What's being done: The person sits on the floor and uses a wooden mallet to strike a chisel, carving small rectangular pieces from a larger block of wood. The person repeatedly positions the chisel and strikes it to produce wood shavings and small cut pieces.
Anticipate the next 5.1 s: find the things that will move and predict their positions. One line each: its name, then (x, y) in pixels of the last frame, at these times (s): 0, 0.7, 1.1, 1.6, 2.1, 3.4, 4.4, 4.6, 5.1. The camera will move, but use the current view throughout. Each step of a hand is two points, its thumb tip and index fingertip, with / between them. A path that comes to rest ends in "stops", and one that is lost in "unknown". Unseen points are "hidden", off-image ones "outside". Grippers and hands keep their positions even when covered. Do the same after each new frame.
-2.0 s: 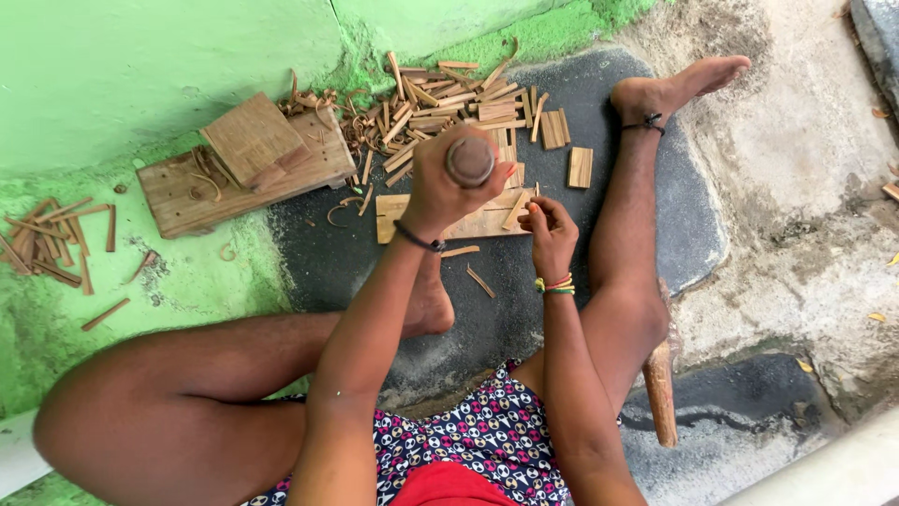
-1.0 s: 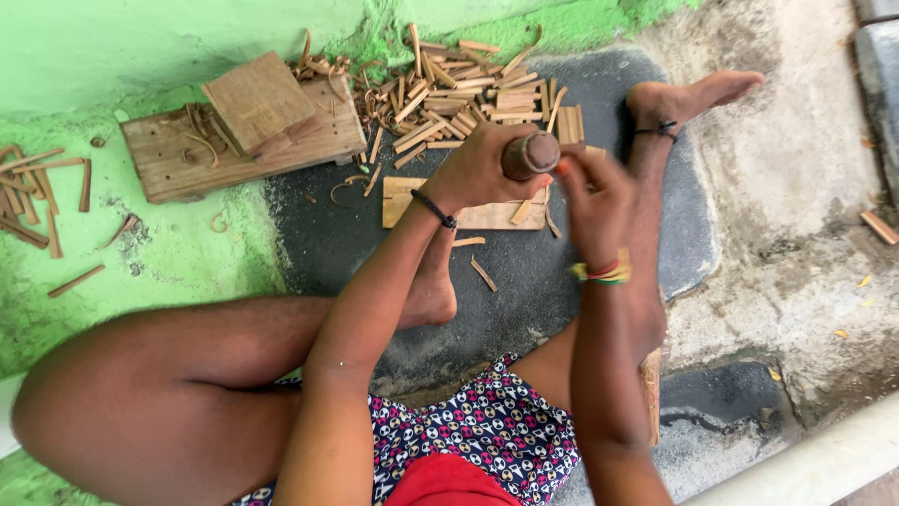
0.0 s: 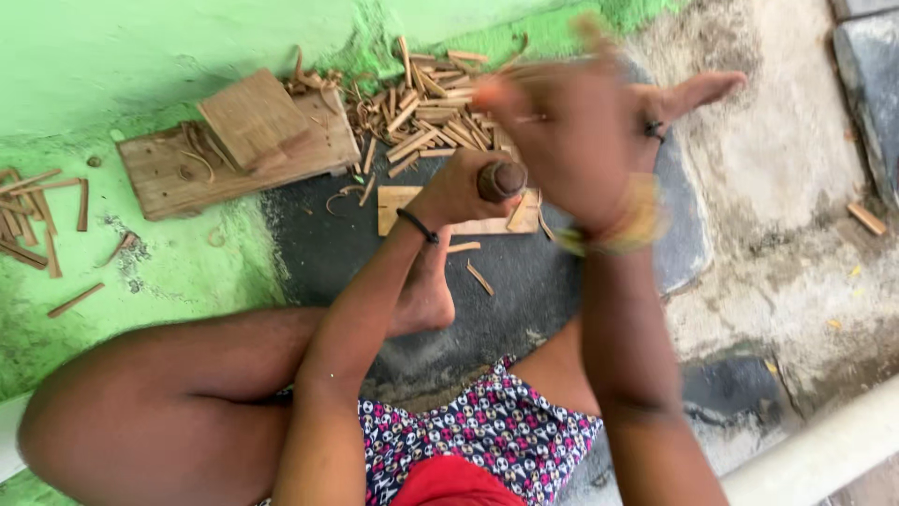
wooden-handled chisel: (501, 181) (487, 188) (479, 192) (481, 194) (437, 179) (318, 182) (359, 185) (368, 187) (408, 199)
thin wood strip: hidden hidden hidden hidden (475, 180) (523, 178) (457, 221) stops
left hand: (507, 204)/(503, 187) (508, 218)/(502, 195) (497, 211)/(491, 196) (496, 212)/(484, 201) (466, 190)/(455, 188) (352, 169)/(331, 160) (405, 174)/(389, 171) (414, 176)/(396, 174) (447, 190)/(435, 185)
right hand: (452, 127)/(477, 139) (430, 129)/(461, 154) (472, 121)/(452, 129) (499, 100)/(468, 117) (490, 172)/(480, 165) (521, 182)/(534, 193) (460, 223)/(457, 215) stops

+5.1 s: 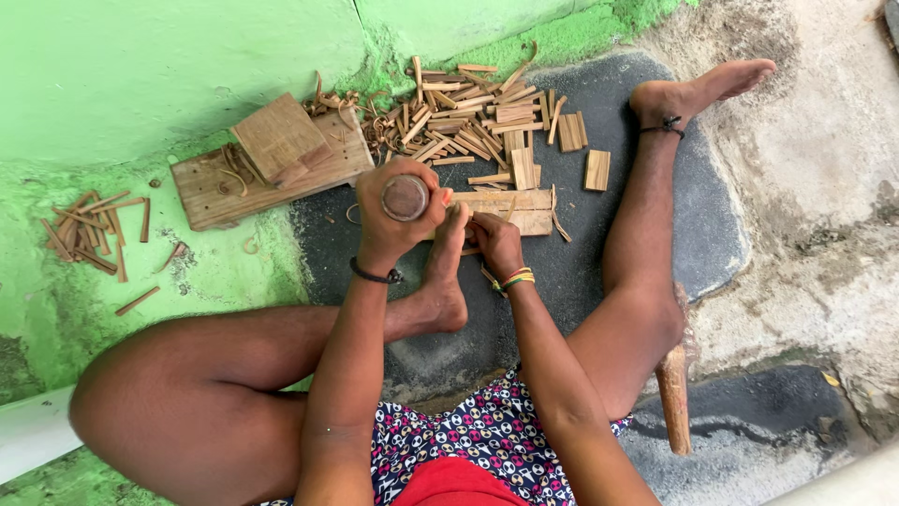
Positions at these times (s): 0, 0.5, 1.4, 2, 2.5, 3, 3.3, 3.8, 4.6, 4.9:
wooden-handled chisel: (406, 198) (423, 196) (525, 185) (532, 182) (517, 199) (503, 215) (522, 202) (523, 213) (422, 173) (384, 185)
thin wood strip: (471, 218) (474, 220) hidden hidden hidden hidden hidden hidden (495, 217) (476, 229)
left hand: (445, 189)/(432, 184) (461, 189)/(445, 182) (536, 214)/(530, 192) (540, 212)/(539, 191) (529, 227)/(526, 209) (517, 240)/(525, 210) (521, 227)/(522, 207) (529, 242)/(524, 223) (454, 179)/(445, 176) (426, 186)/(416, 179)
right hand: (472, 224)/(472, 217) (478, 227)/(476, 215) (564, 211)/(558, 206) (550, 91)/(541, 79) (513, 74)/(499, 95) (438, 134)/(488, 170) (508, 136)/(500, 133) (537, 109)/(514, 124) (498, 215)/(490, 240) (476, 218)/(474, 239)

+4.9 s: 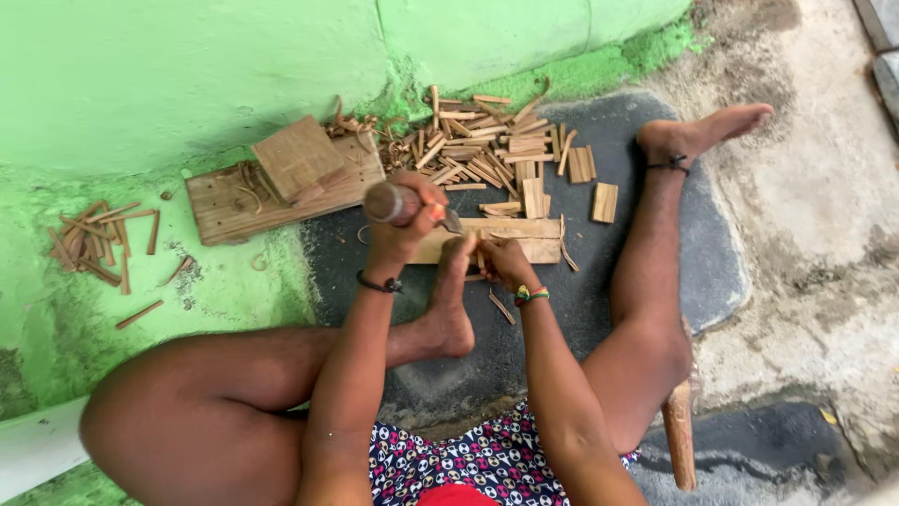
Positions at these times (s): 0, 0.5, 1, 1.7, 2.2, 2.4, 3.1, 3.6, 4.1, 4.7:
wooden-handled chisel: (398, 205) (389, 209) (403, 211) (474, 209) (479, 225) (471, 233) (374, 230) (348, 223) (377, 222) (403, 237)
thin wood strip: (480, 246) (479, 232) (499, 228) (517, 231) (514, 225) (512, 224) (492, 237) hidden hidden hidden
left hand: (439, 206)/(430, 200) (427, 205)/(415, 199) (440, 212)/(430, 206) (512, 216)/(505, 209) (510, 231)/(503, 223) (503, 240)/(496, 231) (418, 217)/(405, 216) (390, 207)/(376, 204) (416, 207)/(401, 204) (441, 224)/(422, 216)
right hand: (481, 236)/(478, 256) (485, 235)/(479, 233) (481, 244)/(479, 240) (524, 230)/(521, 225) (530, 227)/(526, 223) (533, 227)/(529, 223) (489, 250)/(496, 254) (559, 147)/(551, 150) (520, 171)/(543, 168) (529, 189)/(538, 182)

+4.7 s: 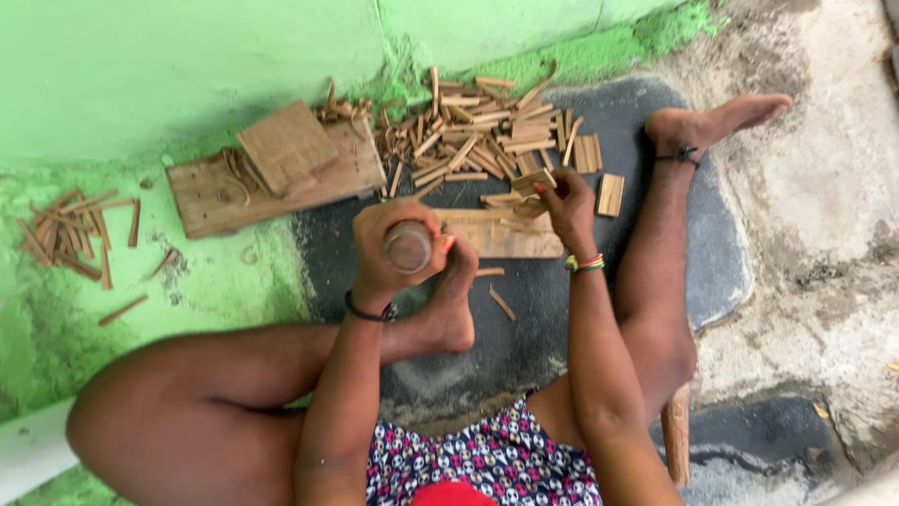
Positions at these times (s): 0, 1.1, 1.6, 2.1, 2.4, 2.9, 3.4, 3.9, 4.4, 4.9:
wooden-handled chisel: (407, 249) (478, 266) (510, 221) (550, 212) (547, 212) (527, 172) (535, 192) (523, 196) (429, 208) (458, 212)
club-shaped wooden mallet: (677, 413) (677, 413) (677, 413) (677, 413) (677, 413) (691, 371) (893, 424) (618, 308) (535, 300) (535, 300)
small rectangular wood piece: (531, 184) (500, 231) (542, 267) stops
left hand: (449, 236)/(429, 227) (512, 270)/(493, 248) (541, 233)/(533, 215) (568, 230)/(559, 211) (568, 228)/(554, 214) (559, 190)/(543, 164) (558, 219)/(549, 202) (552, 217)/(536, 204) (479, 197)/(460, 193) (499, 204)/(485, 196)
right hand: (537, 188)/(547, 180) (501, 236)/(507, 211) (557, 264)/(564, 250) (726, 386)/(722, 381) (684, 388)/(704, 389) (659, 389)/(705, 378) (820, 389)/(883, 401) (621, 348)/(668, 298) (506, 244)/(505, 215) (494, 230)/(493, 218)

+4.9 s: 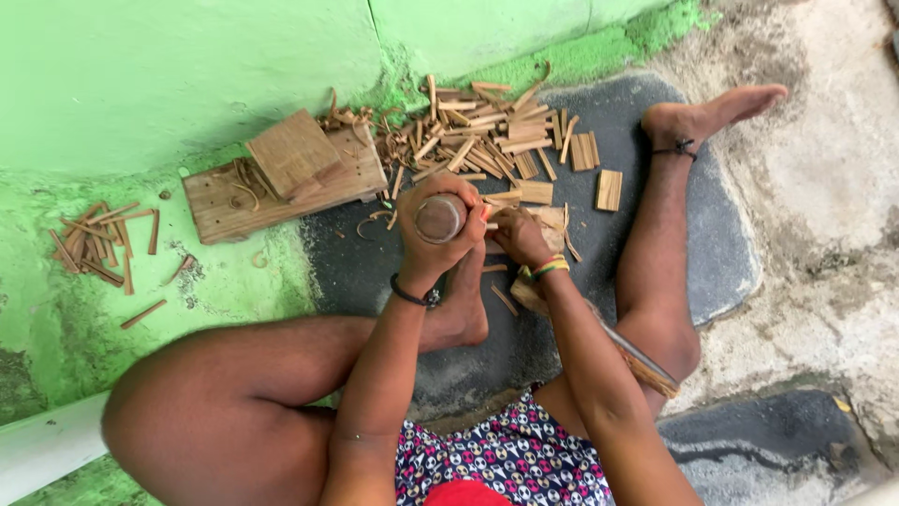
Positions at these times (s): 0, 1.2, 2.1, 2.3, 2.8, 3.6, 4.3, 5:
wooden-handled chisel: (441, 218) (549, 196) (533, 188) (517, 162) (541, 188) (543, 201) (543, 205) (543, 209)
club-shaped wooden mallet: (534, 299) (563, 312) (742, 298) (779, 282) (701, 229) (614, 224) (556, 208) (849, 252)
left hand: (482, 208)/(467, 201) (565, 225)/(561, 199) (555, 211)/(547, 186) (543, 187)/(535, 169) (557, 218)/(554, 196) (557, 227)/(551, 208) (551, 224)/(548, 201) (564, 235)/(552, 215)
right hand: (491, 237)/(489, 225) (583, 350)/(602, 297) (652, 313)/(773, 292) (673, 301)/(815, 281) (662, 263)/(789, 212) (620, 270)/(708, 170) (608, 250)/(642, 158) (715, 274)/(895, 258)

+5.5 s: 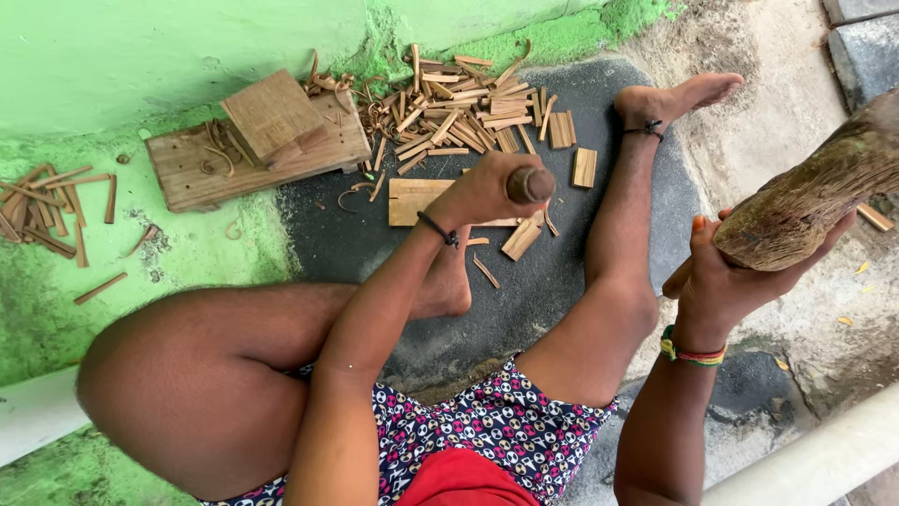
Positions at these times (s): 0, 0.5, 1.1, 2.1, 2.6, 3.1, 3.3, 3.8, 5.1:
wooden-handled chisel: (530, 184) (508, 151) hidden (497, 169) (442, 162) (435, 169) (429, 164) (476, 156) (489, 112)
club-shaped wooden mallet: (801, 204) (796, 203) (565, 188) (549, 280) (530, 254) (530, 254) (530, 254) (530, 254) (534, 260)
left hand: (545, 208)/(544, 183) (528, 179)/(516, 163) (516, 200)/(518, 161) (524, 185)/(510, 174) (485, 162)/(472, 159) (476, 168)/(464, 163) (472, 163)/(460, 156) (510, 163)/(500, 154) (523, 127)/(505, 115)
right hand: (697, 230)/(840, 220) (693, 225)/(825, 206) (589, 226)/(646, 145) (556, 316)/(581, 266) (476, 209)/(480, 187) (463, 197)/(464, 191) (466, 197)/(467, 195) (534, 244)/(546, 217) (546, 301)/(560, 251)

